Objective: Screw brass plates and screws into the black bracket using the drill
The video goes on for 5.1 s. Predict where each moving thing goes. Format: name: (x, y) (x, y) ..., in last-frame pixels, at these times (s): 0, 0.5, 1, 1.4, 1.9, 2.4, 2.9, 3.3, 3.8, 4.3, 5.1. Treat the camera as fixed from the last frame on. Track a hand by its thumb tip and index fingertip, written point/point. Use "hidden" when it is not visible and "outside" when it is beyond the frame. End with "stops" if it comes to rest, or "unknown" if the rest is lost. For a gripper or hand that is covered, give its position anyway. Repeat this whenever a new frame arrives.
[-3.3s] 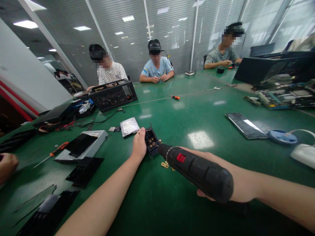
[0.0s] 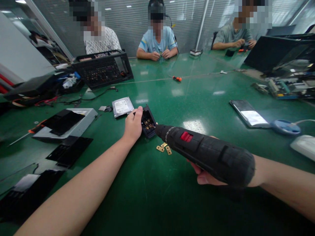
black cordless drill: (207, 152) (207, 153) (206, 152) (204, 152) (203, 154) (202, 154) (203, 154) (203, 155) (203, 155) (203, 156) (200, 158)
right hand: (196, 186)/(203, 184) (196, 186)/(207, 185) (195, 187)/(203, 183) (197, 181)/(208, 177) (196, 190)/(206, 176) (197, 190)/(209, 180) (199, 191)/(209, 180) (198, 193)/(210, 179) (197, 193)/(207, 180) (198, 190)/(206, 179) (199, 188)/(203, 176)

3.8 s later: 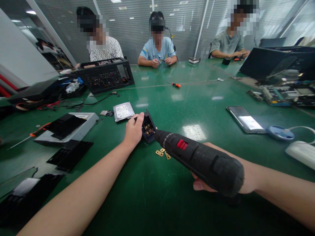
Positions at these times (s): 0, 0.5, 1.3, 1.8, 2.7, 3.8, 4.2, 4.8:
black cordless drill: (200, 160) (200, 160) (198, 162) (197, 163) (197, 163) (197, 163) (196, 163) (196, 165)
right hand: (194, 197)/(204, 184) (195, 194)/(203, 183) (197, 192)/(201, 180) (195, 200)/(198, 183) (197, 192)/(201, 178) (197, 190)/(202, 178) (196, 191)/(200, 179) (196, 194)/(199, 179)

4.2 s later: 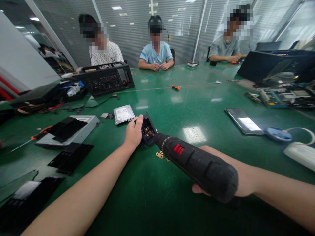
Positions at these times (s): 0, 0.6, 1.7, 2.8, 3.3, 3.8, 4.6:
black cordless drill: (196, 165) (195, 167) (201, 152) (202, 164) (201, 164) (203, 164) (204, 163)
right hand: (196, 192)/(199, 180) (196, 196)/(198, 180) (193, 174)/(177, 138) (190, 194)/(179, 138) (197, 200)/(180, 136) (196, 197)/(180, 136) (195, 194)/(180, 137)

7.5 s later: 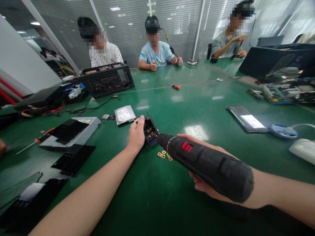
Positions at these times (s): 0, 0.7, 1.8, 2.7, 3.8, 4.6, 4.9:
black cordless drill: (206, 163) (205, 163) (202, 160) (201, 163) (201, 164) (200, 168) (199, 167)
right hand: (200, 196)/(182, 136) (198, 195)/(181, 137) (200, 198)/(180, 137) (209, 223)/(209, 191) (212, 232)/(212, 192) outside/(212, 201) (209, 231)/(211, 197)

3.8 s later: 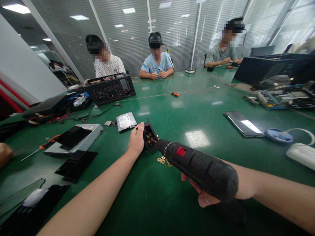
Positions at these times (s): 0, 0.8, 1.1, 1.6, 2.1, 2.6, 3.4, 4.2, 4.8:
black cordless drill: (198, 168) (196, 172) (196, 171) (196, 174) stops
right hand: (209, 234)/(209, 196) outside/(208, 204) (205, 232)/(208, 201) (205, 232)/(208, 204) (207, 230)/(202, 198) (208, 232)/(204, 201) (207, 228)/(208, 202) (210, 235)/(199, 198) outside/(202, 202)

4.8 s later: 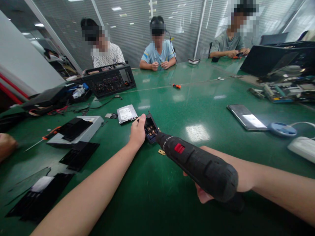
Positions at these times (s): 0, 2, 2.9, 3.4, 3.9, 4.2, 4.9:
black cordless drill: (197, 164) (201, 154) (201, 156) (201, 157) (199, 155) (203, 151) (201, 144)
right hand: (208, 221)/(202, 189) (198, 177)/(191, 163) unknown

